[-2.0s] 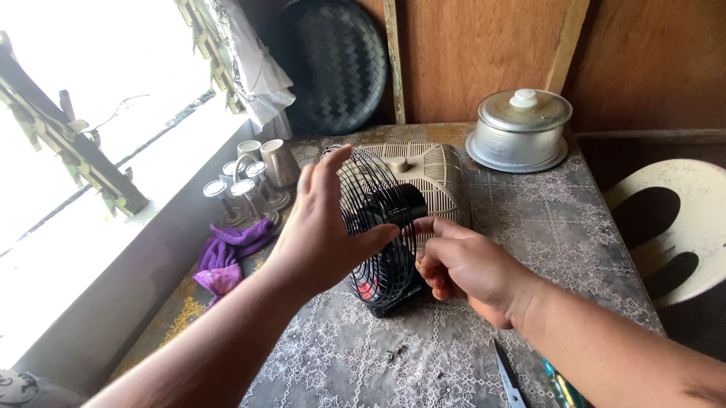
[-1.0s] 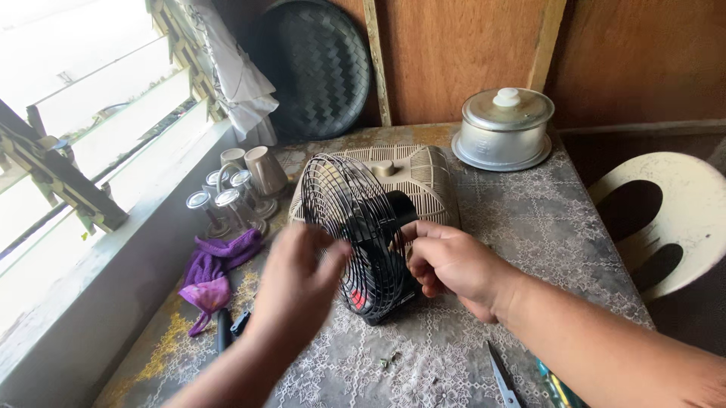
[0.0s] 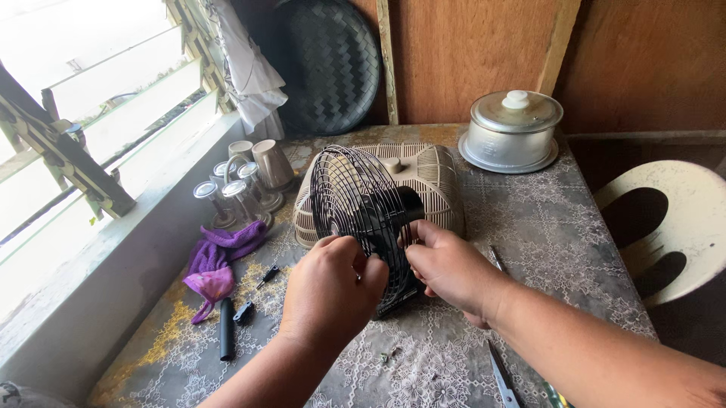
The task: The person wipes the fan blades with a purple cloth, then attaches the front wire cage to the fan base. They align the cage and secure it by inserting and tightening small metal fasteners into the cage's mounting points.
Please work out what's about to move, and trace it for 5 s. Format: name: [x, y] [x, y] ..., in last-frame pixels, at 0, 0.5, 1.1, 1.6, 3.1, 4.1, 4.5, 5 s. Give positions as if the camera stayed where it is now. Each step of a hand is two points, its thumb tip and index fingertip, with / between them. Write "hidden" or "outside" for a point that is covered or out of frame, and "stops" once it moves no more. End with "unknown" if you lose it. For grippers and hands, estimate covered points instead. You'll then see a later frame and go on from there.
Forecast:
black wire front fan cage: [354, 218] [355, 219] [357, 223] [357, 223] [344, 236] [352, 223] stops
left hand: [374, 262]/[356, 274] [380, 258]/[360, 269] [374, 398]/[363, 389] [380, 375]/[376, 356] [309, 160]/[332, 174] [369, 396]/[373, 376] [384, 407]/[382, 396] [384, 365]/[387, 364]
right hand: [409, 252]/[393, 249] [418, 260]/[404, 252] [431, 383]/[431, 377] [432, 343]/[435, 343] [382, 236]/[344, 198] [438, 391]/[427, 372] [434, 407]/[416, 382] [418, 364]/[407, 350]

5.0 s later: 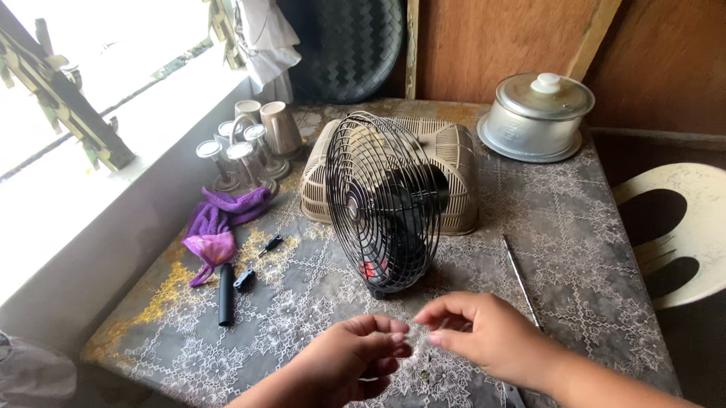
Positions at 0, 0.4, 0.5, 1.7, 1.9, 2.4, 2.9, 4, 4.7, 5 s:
small brass metal clip: [424, 375] [433, 363] [438, 355] [430, 205] [425, 207] [431, 203] [419, 205] [417, 220] [409, 221] [405, 224]
left hand: [396, 336]/[399, 336] [376, 365]/[385, 363] [368, 362]/[380, 365] [368, 253]/[402, 235] [370, 255]/[405, 235] [392, 257]/[416, 235] [392, 254]/[415, 236] [385, 258]/[413, 238] [392, 258]/[417, 240] [388, 259]/[413, 245]
right hand: [431, 340]/[420, 324] [440, 370]/[427, 349] [440, 369]/[431, 351] [437, 216]/[443, 200] [429, 219]/[435, 206] [434, 214]/[441, 202] [423, 217]/[430, 206] [431, 221]/[434, 219] [423, 224]/[429, 212] [421, 223]/[424, 210]

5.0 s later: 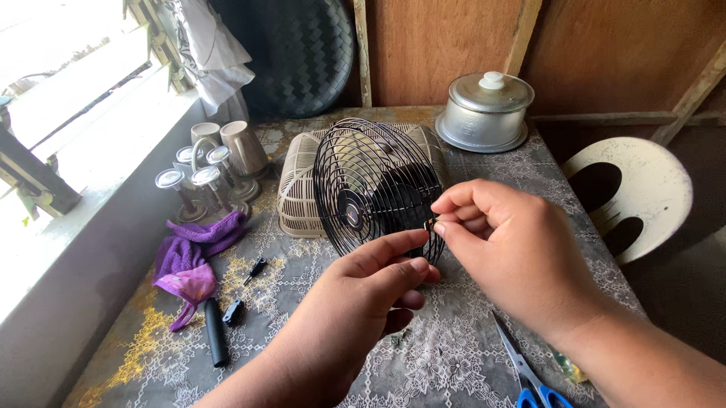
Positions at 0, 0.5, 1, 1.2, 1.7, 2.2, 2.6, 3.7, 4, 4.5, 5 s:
small brass metal clip: [430, 224] [430, 224] [434, 223] [434, 225] [433, 233] [432, 234] [437, 239] [430, 261] [430, 260] [431, 265] [448, 271]
left hand: [418, 261]/[429, 245] [409, 243]/[413, 242] [432, 238]/[434, 235] [416, 230]/[423, 228] [433, 258]/[436, 244] [436, 273]/[430, 236] [440, 270]/[439, 243] [424, 275]/[435, 264] [422, 278]/[431, 267] [412, 282]/[420, 266] [418, 281]/[414, 281]
right hand: [440, 221]/[439, 209] [442, 223]/[442, 213] [443, 219]/[442, 211] [447, 225]/[447, 215] [444, 234]/[439, 225] [442, 237]/[438, 227] [446, 243]/[442, 232] [439, 261]/[441, 251] [438, 265]/[441, 257] [437, 273]/[444, 266] [458, 277]/[458, 279]

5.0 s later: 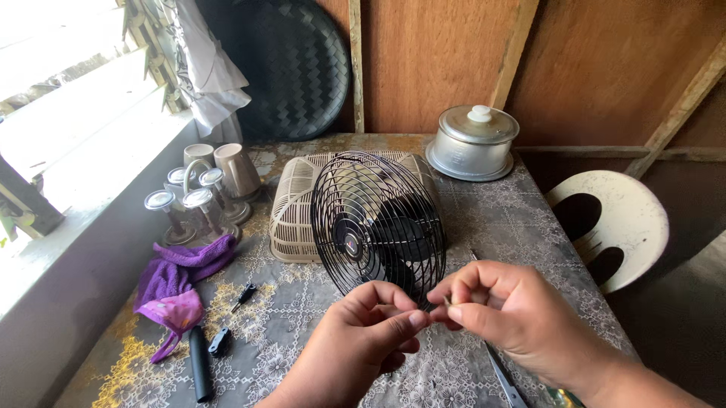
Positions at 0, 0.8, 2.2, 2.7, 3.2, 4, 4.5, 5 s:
small brass metal clip: [447, 303] hidden [448, 254] [440, 261] [430, 266] [437, 264] [434, 265] [436, 272]
left hand: [418, 312]/[413, 312] [436, 359]/[444, 354] [431, 328]/[427, 282] [435, 336]/[426, 277] [431, 328]/[424, 273] [431, 314]/[425, 273] [430, 300]/[432, 276] [431, 285]/[424, 286]
right hand: [457, 309]/[457, 311] [452, 383]/[436, 375] [463, 257]/[452, 258] [449, 262]/[439, 266] [436, 267]/[440, 270] [444, 266]/[444, 264] [437, 264]/[440, 270] [442, 275]/[439, 265]

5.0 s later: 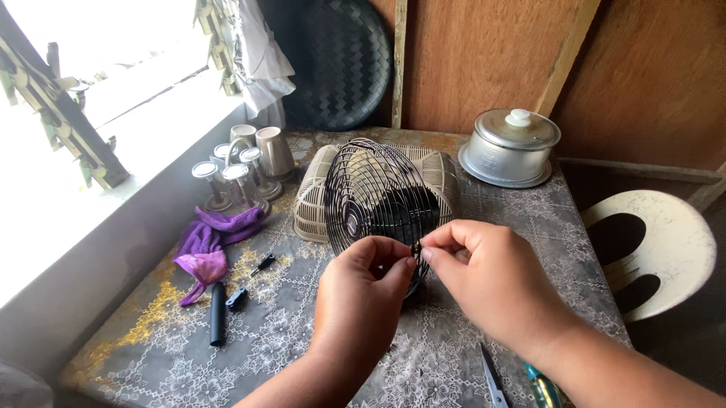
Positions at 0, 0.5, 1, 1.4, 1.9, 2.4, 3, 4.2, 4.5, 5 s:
small brass metal clip: [419, 249] [421, 244] [421, 245] [421, 245] [422, 242] [422, 240] hidden [499, 390] [482, 347] [440, 244]
left hand: [412, 261]/[407, 262] [414, 289]/[406, 262] [412, 288]/[408, 258] [415, 286]/[413, 254] [411, 259]/[408, 242] [412, 253]/[407, 237] [412, 250]/[409, 233] [416, 250]/[413, 233] [414, 253]/[412, 235] [414, 256]/[412, 235]
right hand: [421, 252]/[423, 245] [425, 244]/[427, 245] [423, 244]/[428, 247] [423, 243]/[426, 246] [432, 252]/[431, 235] [432, 249]/[430, 235] [483, 314]/[462, 310] [482, 371]/[481, 372] [482, 301]/[472, 284] [458, 238]/[449, 226]

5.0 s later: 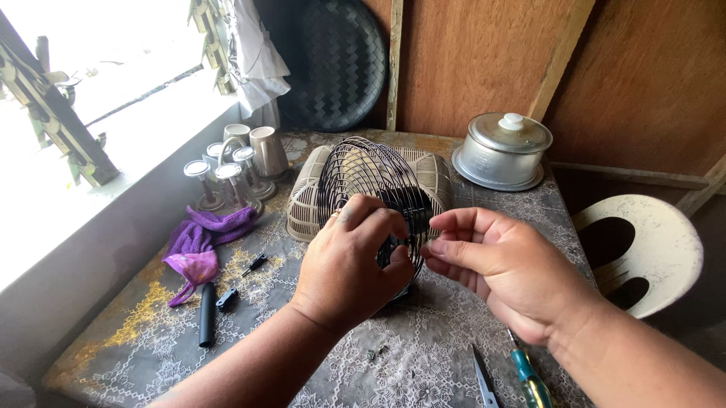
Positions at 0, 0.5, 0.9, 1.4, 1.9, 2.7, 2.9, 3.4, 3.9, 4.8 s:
small brass metal clip: [429, 244] [420, 238] [411, 246] outside stops
left hand: [402, 256]/[401, 235] [401, 256]/[399, 234] [404, 256]/[400, 237] [402, 255]/[400, 235] [400, 248]/[401, 229] [402, 255]/[402, 244] [406, 257]/[395, 246] [403, 251]/[386, 250] [405, 255]/[390, 254] [407, 259]/[397, 263]
right hand: [446, 237]/[437, 226] [433, 238]/[432, 224] [427, 241]/[434, 238] [422, 241]/[427, 240] [441, 365]/[439, 361] [420, 252]/[415, 248] [421, 254]/[414, 256] [427, 251]/[412, 253] [426, 253]/[412, 247] [421, 245]/[417, 256]

